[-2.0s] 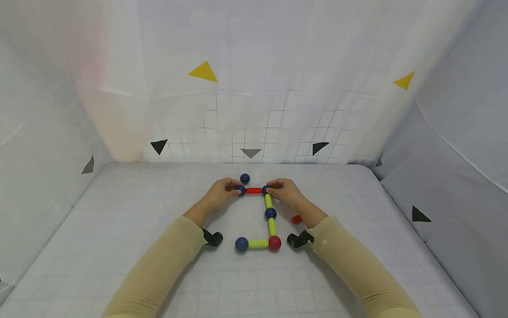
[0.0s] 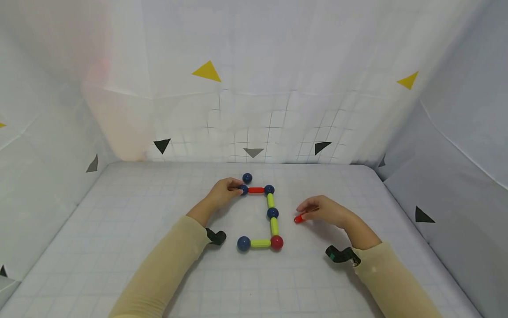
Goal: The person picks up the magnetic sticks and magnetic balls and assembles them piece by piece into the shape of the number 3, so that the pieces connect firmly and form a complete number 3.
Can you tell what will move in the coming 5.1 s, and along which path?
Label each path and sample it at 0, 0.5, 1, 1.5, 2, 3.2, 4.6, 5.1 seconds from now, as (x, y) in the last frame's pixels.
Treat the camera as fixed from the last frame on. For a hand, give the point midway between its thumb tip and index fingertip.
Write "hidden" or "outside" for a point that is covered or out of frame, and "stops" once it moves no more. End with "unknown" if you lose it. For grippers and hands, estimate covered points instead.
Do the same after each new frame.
red magnetic stick: (301, 218) (301, 216) (298, 213) (278, 201) (258, 203) (253, 208) stops
right hand: (305, 214) (306, 217) (305, 213) (285, 202) (265, 203) (259, 207) (275, 206) (277, 211)

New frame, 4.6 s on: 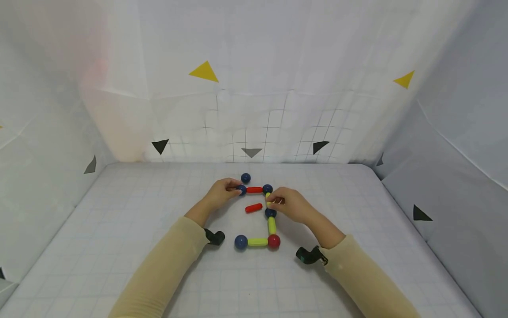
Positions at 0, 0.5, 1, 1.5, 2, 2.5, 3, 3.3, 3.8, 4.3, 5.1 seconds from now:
left hand: (247, 188) (247, 188) (246, 187) (243, 186) (253, 204) (257, 208) stops

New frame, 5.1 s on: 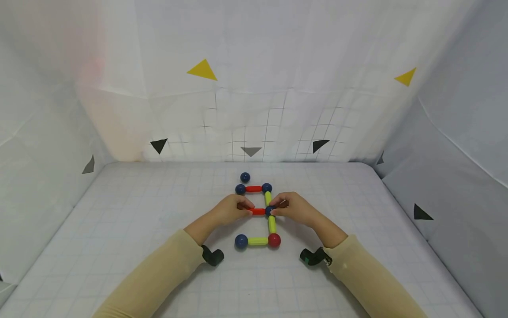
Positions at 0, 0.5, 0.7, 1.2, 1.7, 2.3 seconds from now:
left hand: (259, 211) (254, 194) (253, 184) (251, 175) stops

